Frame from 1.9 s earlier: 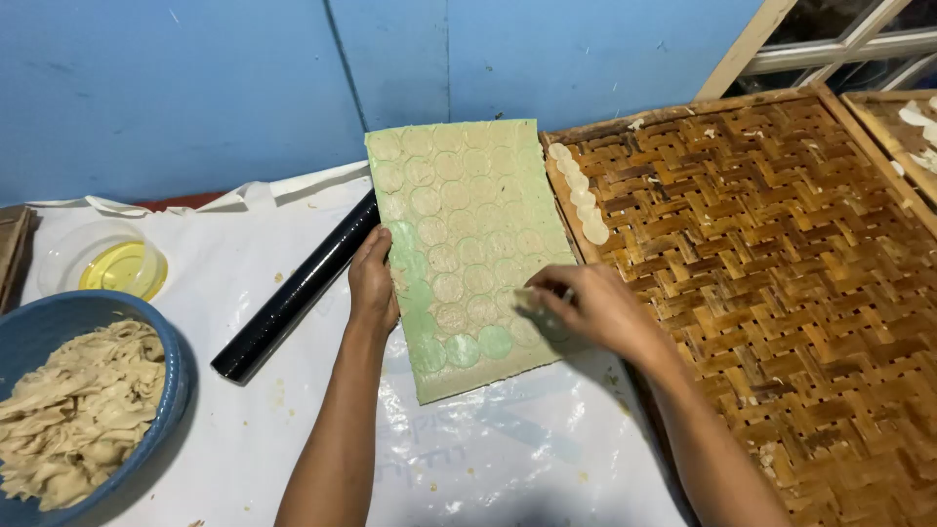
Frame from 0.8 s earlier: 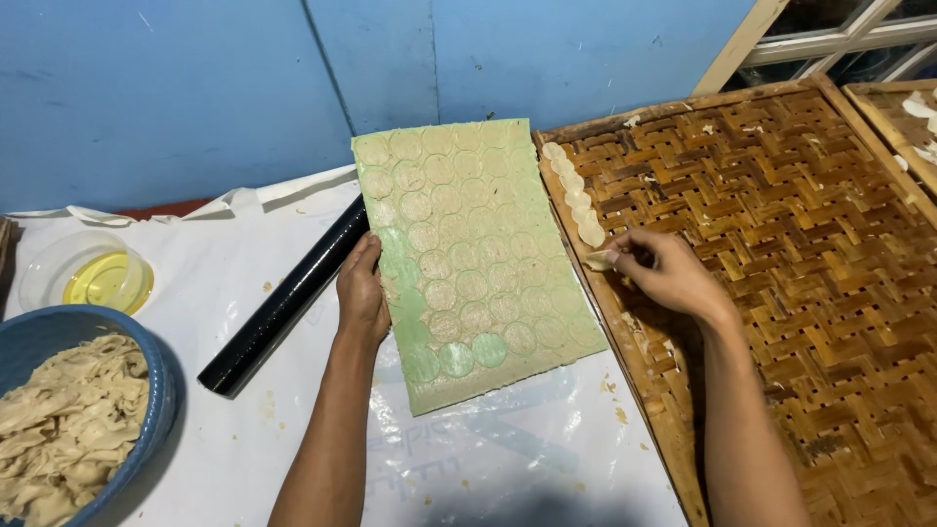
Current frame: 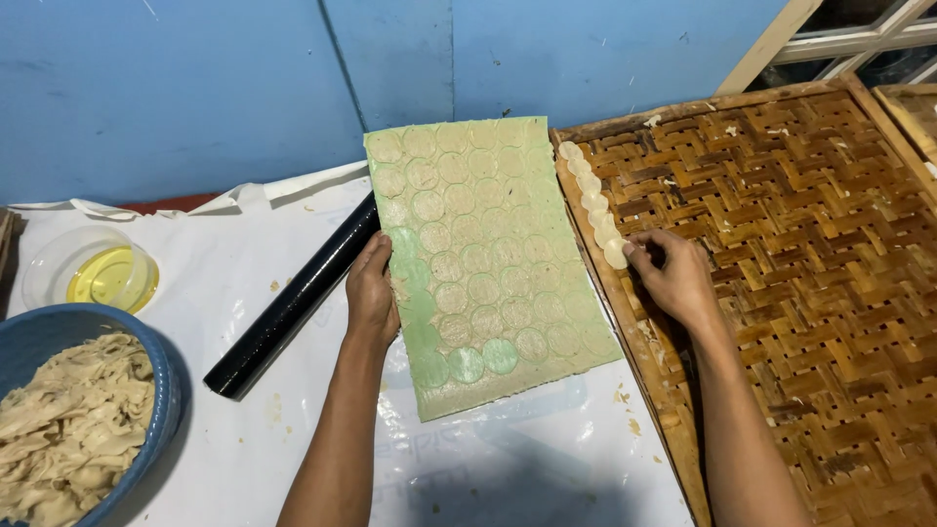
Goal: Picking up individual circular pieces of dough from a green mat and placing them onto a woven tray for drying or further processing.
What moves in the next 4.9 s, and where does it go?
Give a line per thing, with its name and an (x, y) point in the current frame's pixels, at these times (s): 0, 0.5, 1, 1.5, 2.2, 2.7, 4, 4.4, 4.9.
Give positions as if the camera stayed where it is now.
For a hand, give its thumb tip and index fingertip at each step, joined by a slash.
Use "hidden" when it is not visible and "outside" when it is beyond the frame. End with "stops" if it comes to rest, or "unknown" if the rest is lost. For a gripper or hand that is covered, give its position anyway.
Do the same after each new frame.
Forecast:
round dough piece: (488, 322) (488, 322) (488, 322) (488, 322) (486, 325) (619, 287) hidden (625, 271) (625, 271)
right hand: (633, 257)/(630, 249) (626, 257)/(633, 239) (537, 297)/(532, 284) (495, 322)/(493, 314) (498, 325)/(497, 324) (636, 285)/(630, 280) (585, 298)/(579, 290) (546, 350)/(537, 341) (542, 348)/(538, 334)

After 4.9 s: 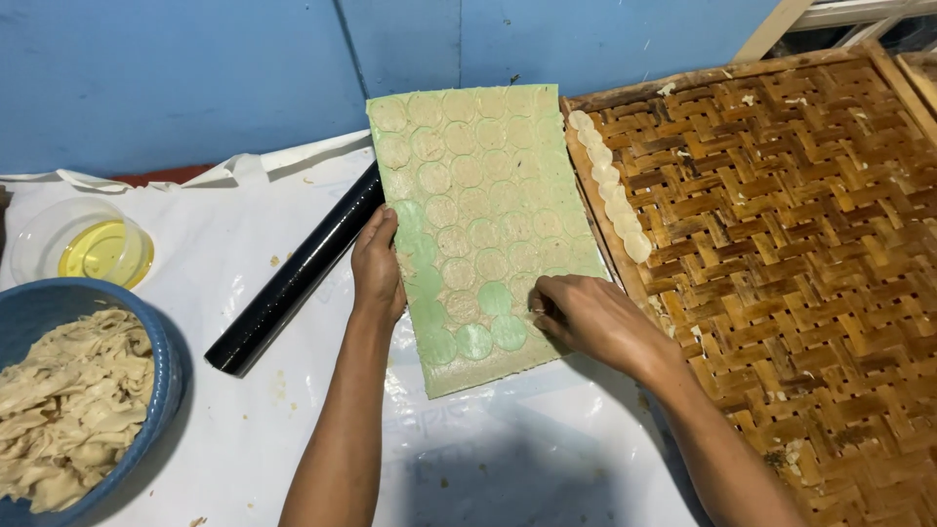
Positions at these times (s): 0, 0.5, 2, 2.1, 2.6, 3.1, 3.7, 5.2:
round dough piece: (539, 321) (639, 264) (647, 269) stops
round dough piece: (463, 306) (463, 306) (463, 306) (463, 306) (463, 306) (459, 306) (481, 287) (603, 116)
right hand: (549, 327)/(544, 312) (650, 270)/(643, 264) (533, 290)/(526, 275) (490, 305)/(483, 293) (467, 311)/(467, 303) (468, 312)/(469, 301) (497, 287)/(495, 277) (609, 130)/(615, 111)

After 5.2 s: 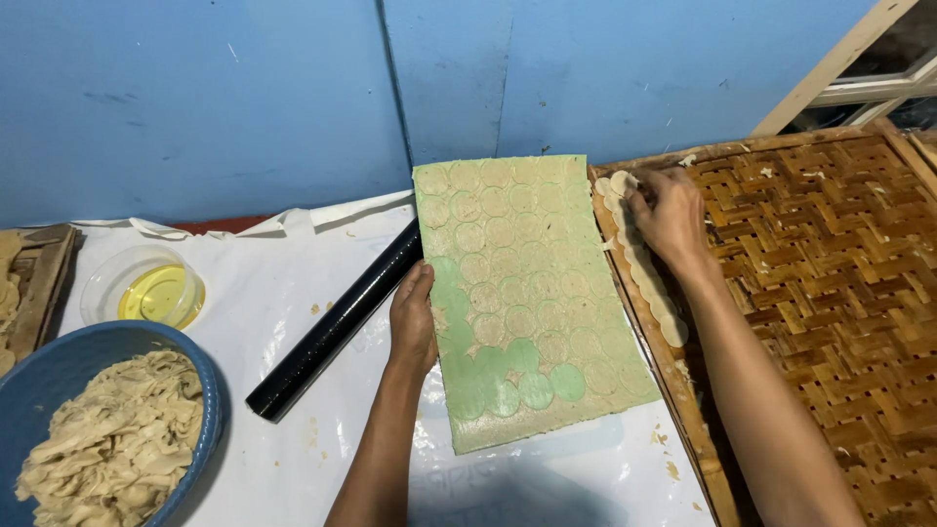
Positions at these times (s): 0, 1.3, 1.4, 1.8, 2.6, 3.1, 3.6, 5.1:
round dough piece: (489, 329) (489, 329) (489, 329) (489, 329) (489, 329) (489, 329) (481, 326) (621, 200)
right hand: (630, 194)/(635, 177) (517, 370)/(520, 369) (517, 371)/(522, 365) (520, 375)/(519, 371) (525, 362)/(513, 354) (495, 347)/(487, 333) (488, 339)/(485, 319) (635, 199)/(637, 192)

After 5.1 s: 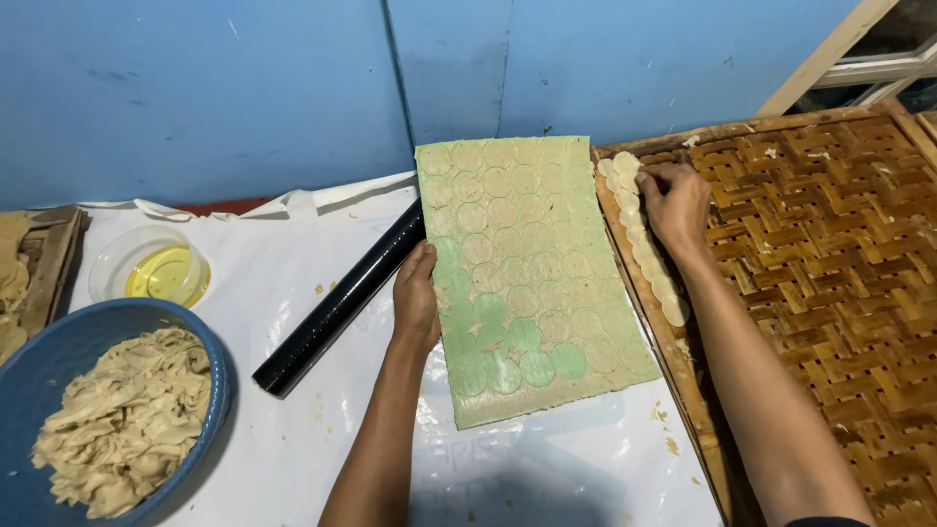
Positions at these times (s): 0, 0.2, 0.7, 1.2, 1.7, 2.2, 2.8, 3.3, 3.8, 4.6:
round dough piece: (521, 302) (521, 302) (521, 302) (521, 302) (523, 294) (545, 263) (640, 195) stops
right hand: (644, 178)/(645, 171) (623, 194)/(633, 172) (529, 299)/(530, 294) (528, 297)/(531, 287) (535, 303)/(538, 297) (561, 265)/(558, 263) (644, 202)/(647, 195) (649, 191)/(649, 188) (557, 287)/(551, 283) (561, 296)/(564, 285)

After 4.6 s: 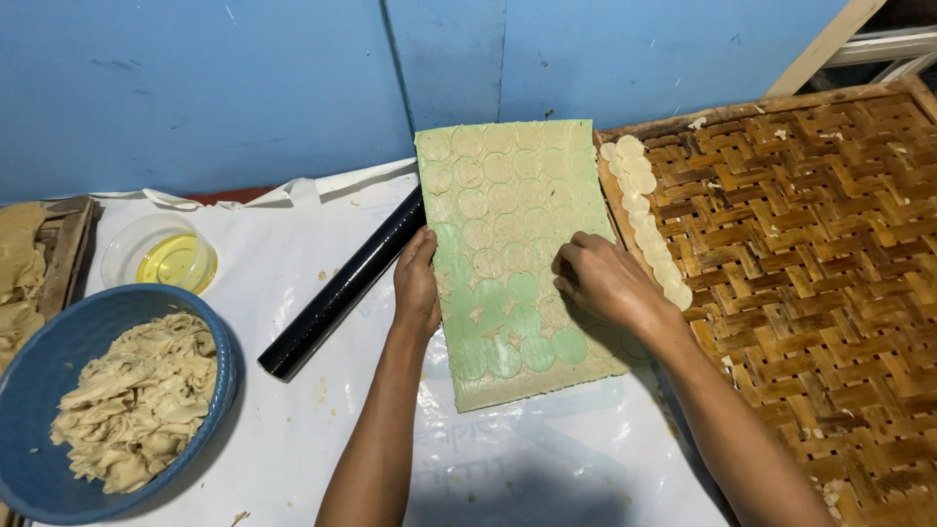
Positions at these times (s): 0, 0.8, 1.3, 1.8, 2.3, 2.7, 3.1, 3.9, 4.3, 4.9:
round dough piece: (555, 281) (559, 288) (668, 196) (652, 200) stops
right hand: (566, 286)/(569, 275) (578, 290)/(573, 287) (674, 204)/(672, 195) (661, 196)/(661, 191) (662, 188)/(665, 177) (573, 267)/(562, 258) (556, 261)/(550, 249) (553, 257)/(552, 252) (554, 252)/(554, 242) (564, 256)/(558, 254)

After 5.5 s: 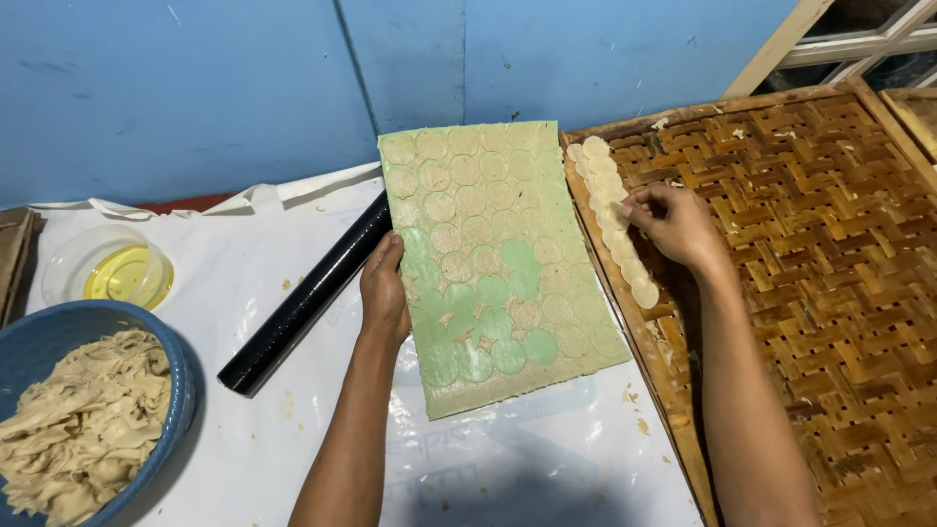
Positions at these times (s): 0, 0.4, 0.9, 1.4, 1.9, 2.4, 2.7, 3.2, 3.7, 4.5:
right hand: (619, 229)/(621, 220) (634, 210)/(635, 203) (634, 227)/(640, 224) (642, 233)/(640, 229) (640, 232)/(642, 232) (650, 238)/(642, 226) (602, 232)/(606, 235) (490, 299)/(488, 300) (491, 302)/(486, 294) (531, 286)/(527, 278)

